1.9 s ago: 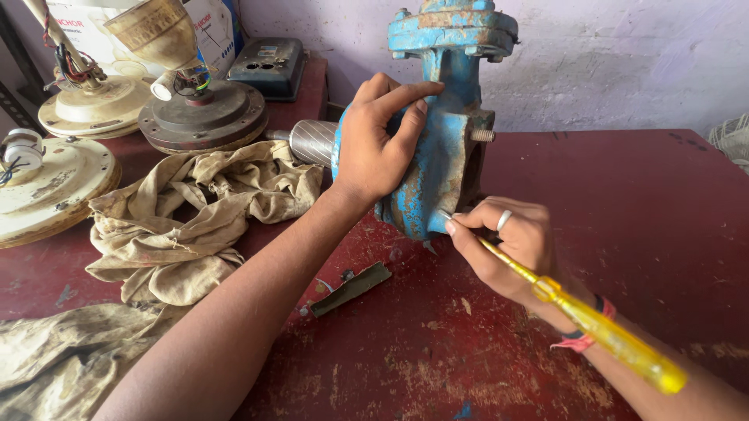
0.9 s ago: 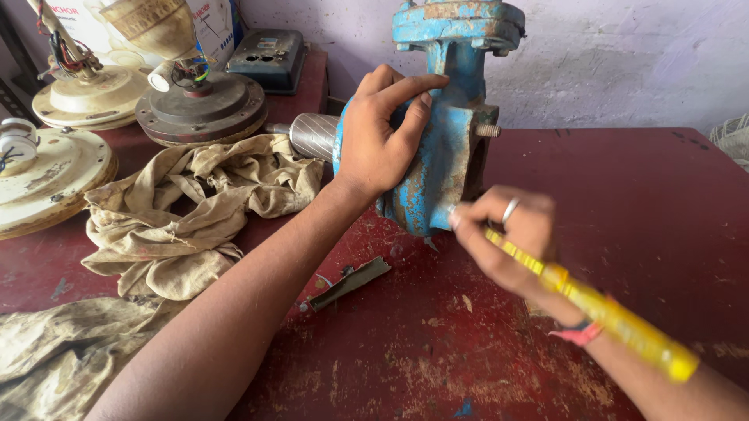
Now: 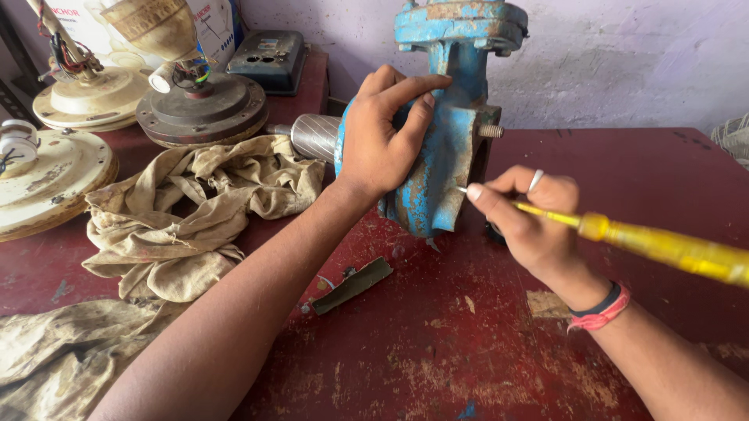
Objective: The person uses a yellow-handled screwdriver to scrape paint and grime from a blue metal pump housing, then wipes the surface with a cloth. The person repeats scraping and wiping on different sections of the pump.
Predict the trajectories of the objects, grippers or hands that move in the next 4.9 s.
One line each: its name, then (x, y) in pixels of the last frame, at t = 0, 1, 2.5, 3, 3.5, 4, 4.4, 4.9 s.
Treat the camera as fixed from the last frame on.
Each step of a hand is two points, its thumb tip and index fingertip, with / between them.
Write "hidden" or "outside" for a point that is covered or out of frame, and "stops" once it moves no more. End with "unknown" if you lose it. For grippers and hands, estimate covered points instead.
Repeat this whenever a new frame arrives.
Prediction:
yellow-handled screwdriver: (603, 229) (577, 268) (580, 270) (580, 276) (602, 172) (541, 173) (528, 188) (524, 192)
stained beige cloth: (193, 216) (193, 216) (193, 216) (193, 216) (193, 216) (213, 203) (263, 186) (309, 212)
left hand: (427, 99)/(443, 77) (431, 99)/(447, 79) (428, 99)/(444, 78) (429, 98)/(444, 78) (393, 65)/(402, 59) (279, 187)/(270, 176) (291, 128)/(296, 128) (444, 203)/(427, 218)
right hand: (470, 191)/(478, 203) (461, 193)/(475, 203) (459, 205)/(467, 209) (456, 227)/(462, 228) (552, 172)/(551, 175) (544, 187)/(560, 181) (538, 195)/(553, 199) (537, 199)/(551, 204)

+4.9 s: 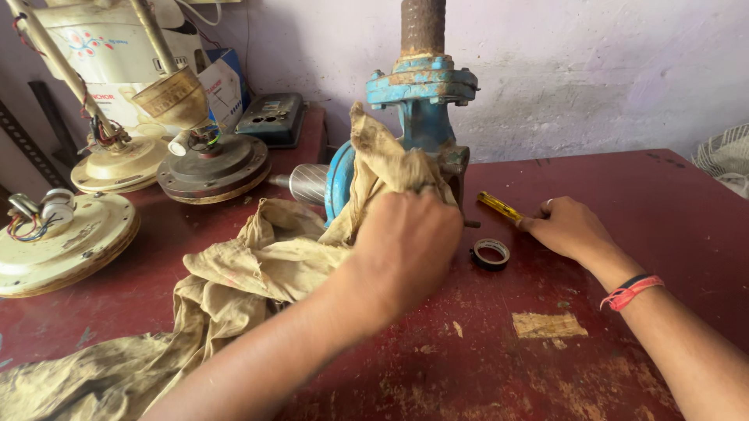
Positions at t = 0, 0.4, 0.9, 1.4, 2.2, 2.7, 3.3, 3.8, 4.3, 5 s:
yellow-handled screwdriver: (515, 218) (514, 216) (524, 225) (520, 226) hidden hidden (528, 237) stops
stained beige cloth: (298, 251) (272, 257) (288, 268) (276, 268) (340, 290) (381, 264) (363, 292) (349, 291) (350, 290) (355, 292)
left hand: (425, 234)/(411, 250) (414, 247)/(417, 258) (455, 271)/(439, 273) (457, 235)/(445, 246) (427, 230)/(451, 222) (402, 185)/(424, 157) (387, 145)/(390, 136) (383, 148)/(387, 142) (384, 151)/(386, 145) (387, 153)/(390, 148)
right hand: (524, 224)/(539, 227) (521, 222)/(536, 221) (521, 232)/(529, 220) (521, 234)/(526, 224) (507, 190)/(512, 184) (495, 220)/(503, 198) (428, 285)/(429, 273) (423, 279)/(409, 254) (426, 279)/(415, 256) (417, 290)/(411, 267)

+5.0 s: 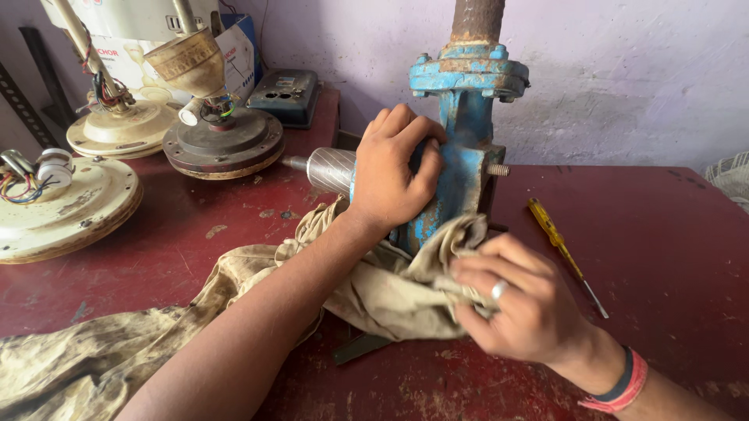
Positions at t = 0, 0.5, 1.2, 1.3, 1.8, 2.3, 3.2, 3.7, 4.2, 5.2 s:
yellow-handled screwdriver: (561, 247) (561, 247) (561, 247) (561, 247) (561, 247) (561, 247) (561, 247) (551, 188) (518, 217) (505, 172)
stained beige cloth: (384, 292) (381, 296) (371, 299) (375, 307) (411, 285) (271, 176) (146, 280) stops
blue metal pump housing: (449, 173) (449, 173) (449, 173) (449, 173) (449, 173) (449, 173) (449, 173) (446, 163) (443, 168) (439, 155)
left hand: (433, 146)/(437, 141) (432, 146)/(436, 141) (450, 163)/(447, 142) (436, 222)/(441, 183) (444, 261)/(497, 207) (245, 39)/outside (374, 89)/(354, 61) (387, 128)/(393, 117) stops
right hand: (452, 295)/(449, 271) (456, 297)/(451, 271) (465, 322)/(462, 300) (456, 332)/(458, 315) (487, 279)/(543, 245) (568, 239)/(609, 212) (564, 258)/(569, 257) (544, 203)/(544, 205) (492, 221)/(499, 224) (493, 178)/(491, 175)

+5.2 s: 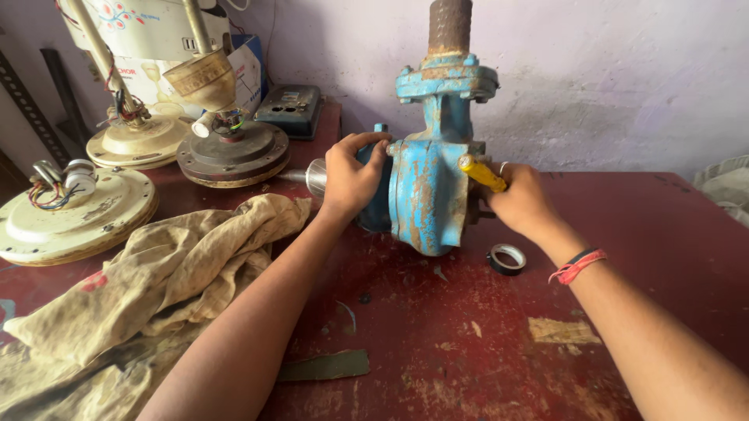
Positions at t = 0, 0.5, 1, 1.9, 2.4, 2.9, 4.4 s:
yellow-handled screwdriver: (494, 181) (619, 190) (614, 226) (584, 156) (571, 145) (577, 148) (542, 142)
right hand: (483, 187)/(481, 185) (575, 161)/(539, 179) (537, 170)/(535, 160) (508, 193)/(501, 197) (498, 183)/(496, 185) (491, 187)/(494, 191) (492, 191)/(484, 185)

